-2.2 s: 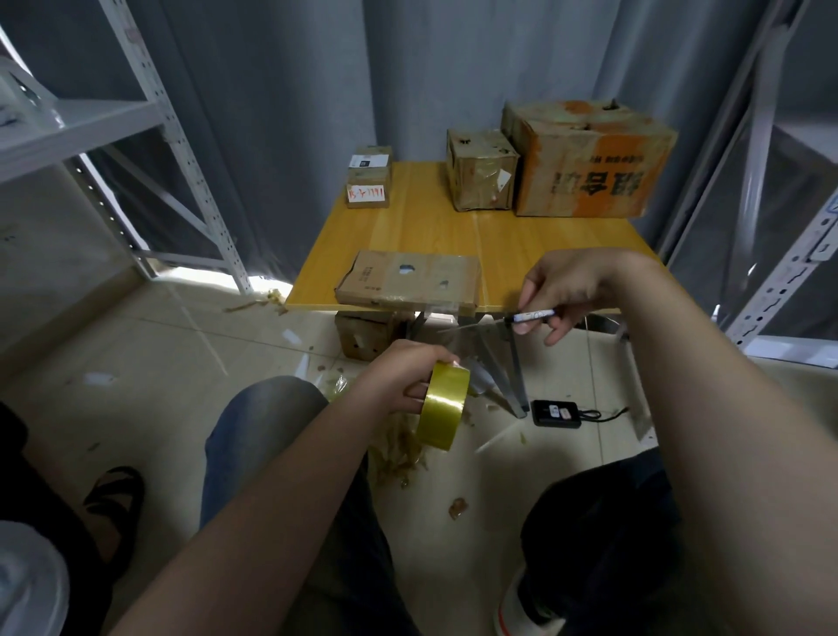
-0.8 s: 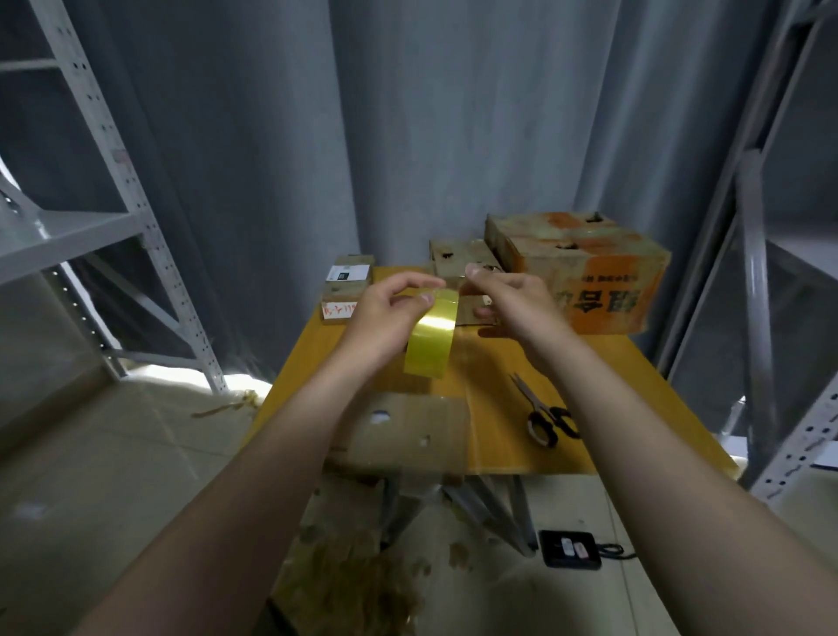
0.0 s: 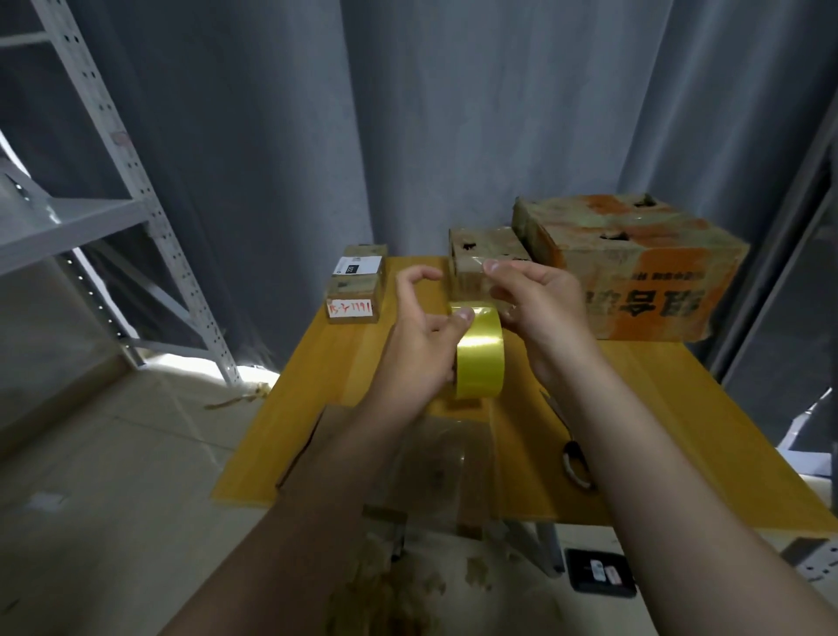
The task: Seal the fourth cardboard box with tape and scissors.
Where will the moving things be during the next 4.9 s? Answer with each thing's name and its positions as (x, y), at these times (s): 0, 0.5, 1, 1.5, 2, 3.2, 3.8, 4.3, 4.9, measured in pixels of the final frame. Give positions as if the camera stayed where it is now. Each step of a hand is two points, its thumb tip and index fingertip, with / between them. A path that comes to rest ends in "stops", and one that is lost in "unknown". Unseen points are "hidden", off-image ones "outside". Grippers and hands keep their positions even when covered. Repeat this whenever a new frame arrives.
yellow tape roll: (478, 351) (498, 354) (512, 357) (526, 340) (490, 356) hidden (519, 372) stops
flat cardboard box: (399, 466) (399, 466) (399, 466) (399, 466) (399, 466) (460, 364) (480, 350) (496, 368) (504, 377)
left hand: (465, 304)/(441, 273) (484, 309)/(488, 276) (499, 319)/(494, 279) (511, 313)/(490, 304) (444, 437)/(458, 387) (500, 367)/(434, 309) (497, 340)/(472, 300) (513, 375)/(498, 323) (511, 368)/(509, 321)
right hand: (484, 264)/(481, 269) (498, 268)/(493, 275) (520, 272)/(534, 283) (522, 316)/(564, 276) (488, 359)/(485, 339) (535, 264)/(513, 288) (566, 263)/(542, 270) (568, 238)/(497, 268) (576, 240)/(552, 264)

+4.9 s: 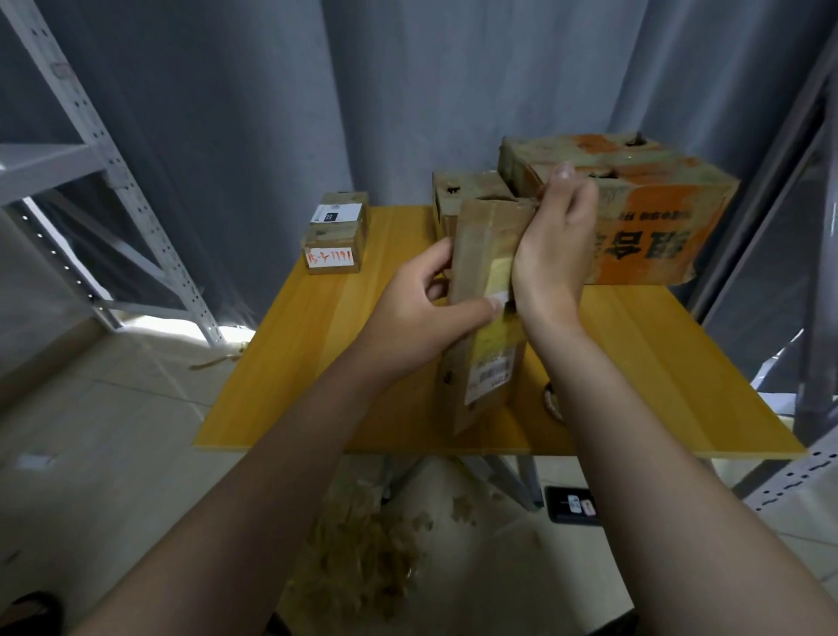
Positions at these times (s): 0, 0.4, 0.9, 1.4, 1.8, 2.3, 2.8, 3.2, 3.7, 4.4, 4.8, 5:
flat cardboard box: (487, 312) (479, 308) (443, 300) (470, 300) (486, 304) (458, 290) (494, 308) (494, 312) (485, 305) (464, 306) (427, 306) (417, 264)
left hand: (495, 304)/(493, 256) (464, 286)/(470, 278) (447, 259)/(405, 213) (516, 320)/(416, 207) (511, 323)/(452, 216) (455, 268)/(445, 245) (507, 313)/(500, 272) (478, 309)/(479, 272) (468, 274)/(444, 225) (503, 310)/(432, 219) (439, 358)/(426, 229) (401, 308)/(367, 226)
right hand: (565, 169)/(539, 197) (577, 169)/(561, 202) (500, 178)/(493, 206) (566, 173)/(529, 206) (532, 190)/(503, 213) (491, 175)/(489, 187) (559, 160)/(561, 183) (583, 163)/(582, 189) (592, 167)/(576, 227) (556, 175)/(515, 216) (453, 226)/(456, 270) (468, 236)/(473, 257)

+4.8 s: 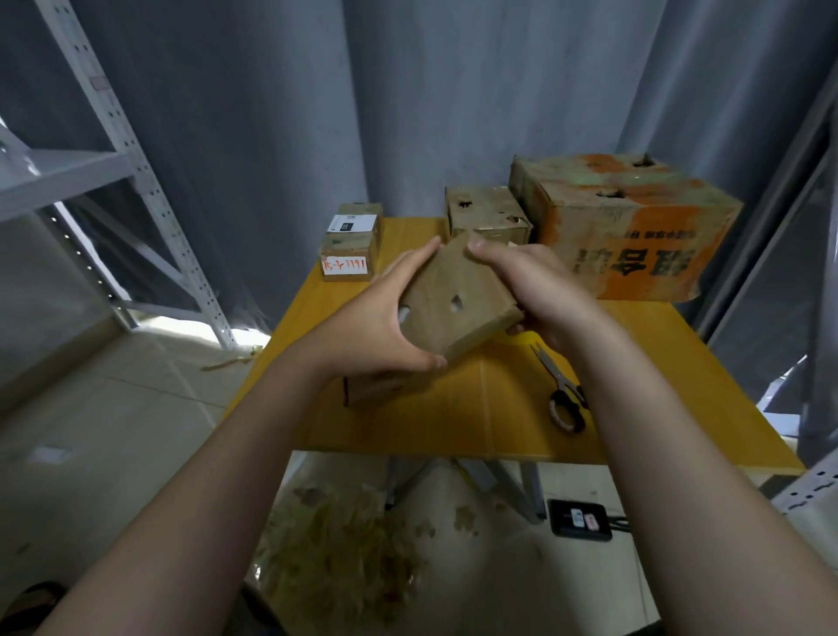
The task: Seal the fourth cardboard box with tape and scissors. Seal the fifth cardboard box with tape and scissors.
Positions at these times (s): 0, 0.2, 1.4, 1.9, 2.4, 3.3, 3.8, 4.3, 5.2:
flat cardboard box: (439, 315) (429, 274) (391, 242) (391, 238) (398, 246) stops
medium cardboard box with holes: (487, 216) (487, 216) (487, 216) (487, 216) (469, 229) (482, 212) (407, 214) (387, 364) (396, 357)
left hand: (448, 364)/(439, 242) (413, 316)/(384, 238) (326, 241)/(338, 242) (323, 251)/(347, 258) (382, 240)/(393, 244) (459, 221)/(459, 205) (383, 218)/(386, 209) (328, 351)/(334, 341) (374, 324)/(350, 327)
right hand: (465, 240)/(467, 281) (479, 250)/(483, 270) (429, 266)/(425, 283) (414, 240)/(410, 255) (449, 231)/(445, 235) (476, 217)/(484, 212) (424, 211)/(428, 217) (439, 296)/(431, 315) (435, 348)/(441, 339)

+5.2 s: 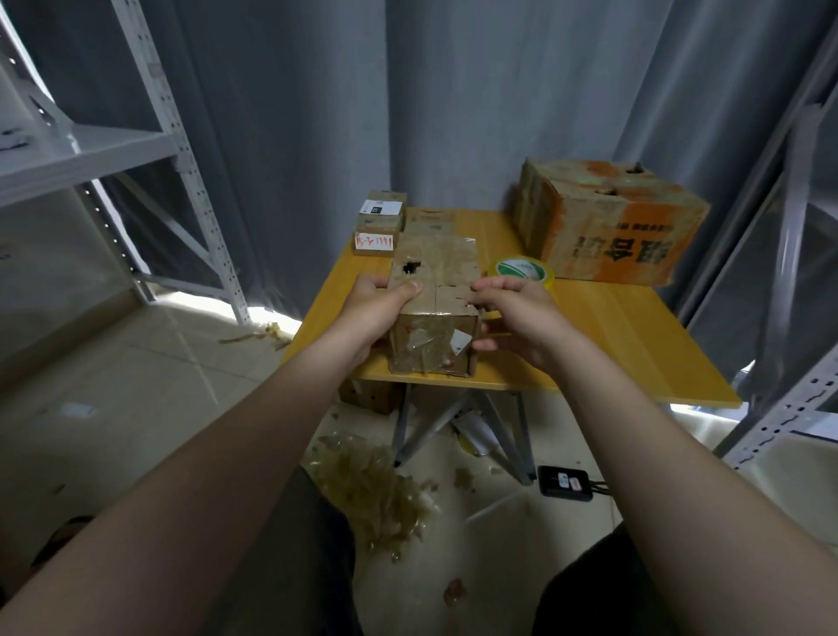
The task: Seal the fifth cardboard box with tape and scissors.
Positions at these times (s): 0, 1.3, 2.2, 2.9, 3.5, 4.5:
left hand: (420, 277)/(396, 282) (411, 260)/(381, 246) (418, 257)/(378, 251) (407, 264)/(375, 247) (409, 256)/(367, 255) (416, 314)/(430, 255)
right hand: (467, 297)/(470, 293) (427, 298)/(430, 276) (428, 292)/(422, 279) (415, 309)/(415, 263) (451, 288)/(465, 273) (518, 271)/(521, 265)

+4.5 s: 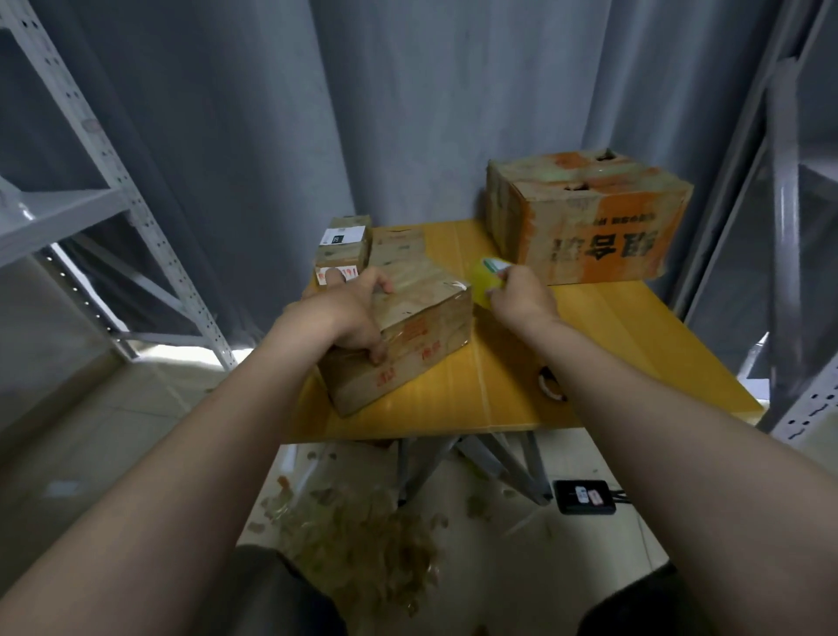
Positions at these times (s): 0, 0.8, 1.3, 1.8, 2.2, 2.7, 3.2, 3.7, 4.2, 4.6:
yellow tape roll: (490, 282) (338, 252) (336, 363) (328, 434) (333, 461) (350, 447) (355, 425) (347, 424) (322, 466) (291, 534)
left hand: (382, 359)/(390, 288) (412, 265)/(395, 257) (405, 303)/(398, 309) (386, 334)/(418, 384) (396, 347)/(384, 396) (371, 362)/(371, 408) (374, 354)/(377, 396) (371, 349)/(370, 391) (362, 371)/(360, 414) (347, 403)/(346, 448)
right hand: (492, 288)/(496, 281) (415, 179)/(430, 145) (380, 228)/(383, 230) (382, 241)/(386, 247) (366, 247)/(371, 252) (343, 235)/(350, 238) (342, 254)/(349, 253) (344, 262)/(353, 263) (354, 272)/(371, 278) (352, 296)/(371, 284)

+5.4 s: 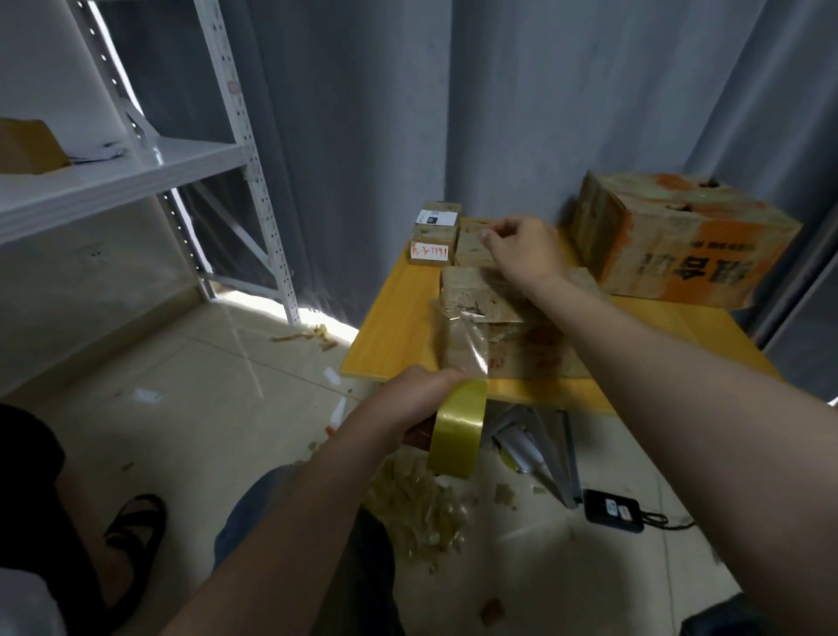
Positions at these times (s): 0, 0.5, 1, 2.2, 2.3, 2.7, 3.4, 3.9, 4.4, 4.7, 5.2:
yellow tape roll: (457, 428) (467, 429) (462, 430) (462, 453) (459, 448) (463, 456) (478, 458) (474, 460) (469, 462) stops
black-handled scissors: (639, 373) (639, 373) (639, 373) (639, 373) (639, 373) (639, 373) (650, 373) (567, 281) (546, 331) (577, 378) (532, 379)
left hand: (465, 364)/(451, 394) (473, 368)/(449, 388) (470, 372)/(470, 393) (471, 397)/(476, 398) (469, 400)/(474, 402) (464, 391)/(476, 408) (484, 392)/(492, 409) (479, 395)/(487, 411) stops
right hand: (484, 227)/(483, 235) (420, 277)/(446, 256) (420, 279)/(446, 256) (434, 265)/(440, 257) (467, 242)/(460, 238) (644, 335)/(645, 352) (630, 364)/(661, 381) (531, 296)/(545, 316) (523, 346)/(536, 347) (584, 408)/(574, 379) (539, 402)/(536, 378)

